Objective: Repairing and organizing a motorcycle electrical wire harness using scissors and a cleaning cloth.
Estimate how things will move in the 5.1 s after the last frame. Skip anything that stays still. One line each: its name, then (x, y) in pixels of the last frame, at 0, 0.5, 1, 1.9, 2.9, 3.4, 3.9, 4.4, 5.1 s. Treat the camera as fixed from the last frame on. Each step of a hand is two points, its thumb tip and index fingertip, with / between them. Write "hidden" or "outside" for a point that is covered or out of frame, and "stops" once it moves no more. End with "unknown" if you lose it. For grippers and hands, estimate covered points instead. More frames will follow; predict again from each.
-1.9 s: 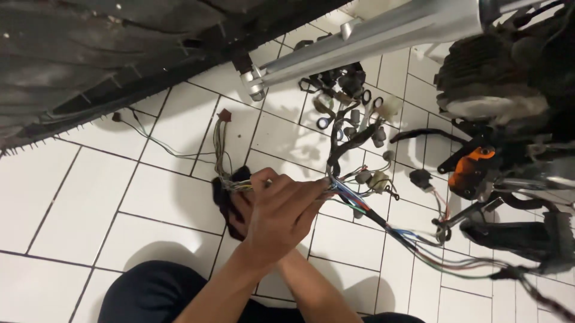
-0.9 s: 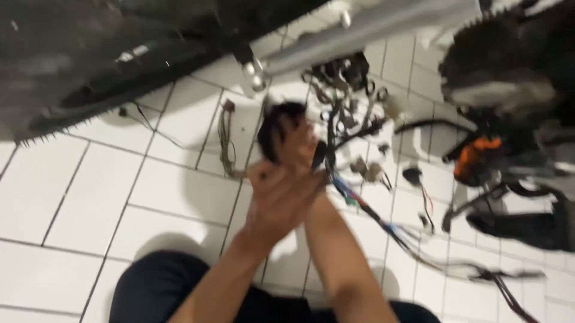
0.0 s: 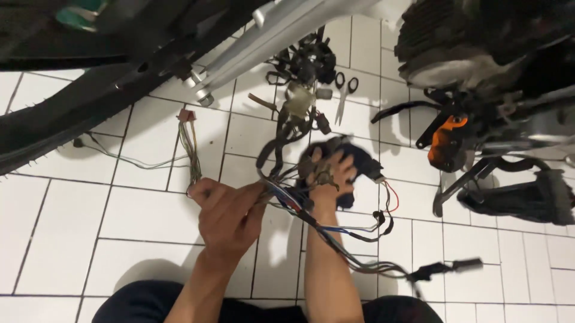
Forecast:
multicolored wire harness: (268, 186) (262, 172) (263, 183) (247, 187) (244, 191) (252, 189) (297, 197) (305, 207) (302, 201)
dark cleaning cloth: (340, 166) (325, 171) stops
blue-handled scissors: (309, 106) (322, 100) (329, 124) (412, 183) stops
small tape roll: (296, 95) (296, 95) (296, 95) (296, 95) (296, 95) (369, 156) (394, 176) stops
left hand: (260, 195)/(262, 187) (258, 184)/(258, 179) (260, 190)/(259, 186) (238, 193)/(240, 187) (234, 199)/(237, 197) (246, 191)/(245, 187) (280, 208)/(284, 200) (287, 192)/(290, 182) (282, 181)/(281, 156)
right hand: (335, 153)/(354, 157) (300, 127)/(315, 125) (321, 137)/(328, 132) (359, 132)/(367, 130) (321, 122)/(328, 111) (365, 148)/(370, 146) (333, 229)/(330, 200) (328, 203)/(324, 177) (342, 182)/(324, 177)

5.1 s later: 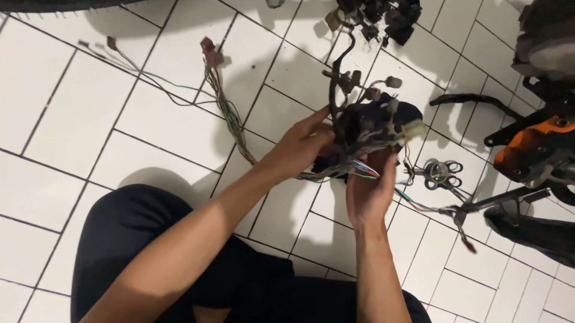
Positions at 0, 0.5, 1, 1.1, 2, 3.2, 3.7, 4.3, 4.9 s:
multicolored wire harness: (341, 161) (336, 147) (335, 145) (336, 145) (337, 145) (339, 151) (327, 134) (323, 132) (331, 142)
left hand: (330, 131)/(337, 105) (338, 149)/(338, 99) (333, 143)/(335, 95) (335, 143)/(336, 95) (337, 145)/(340, 97) (340, 154)/(346, 107) (328, 132)/(327, 86) (321, 127)/(303, 84) (345, 151)/(341, 146)
right hand: (394, 156)/(375, 144) (382, 165)/(390, 136) (473, 180)/(417, 137) (463, 175)/(422, 141) (386, 162)/(386, 142) (420, 155)/(414, 162) (408, 149)/(404, 136) (380, 146)/(383, 141) (374, 145)/(372, 140)

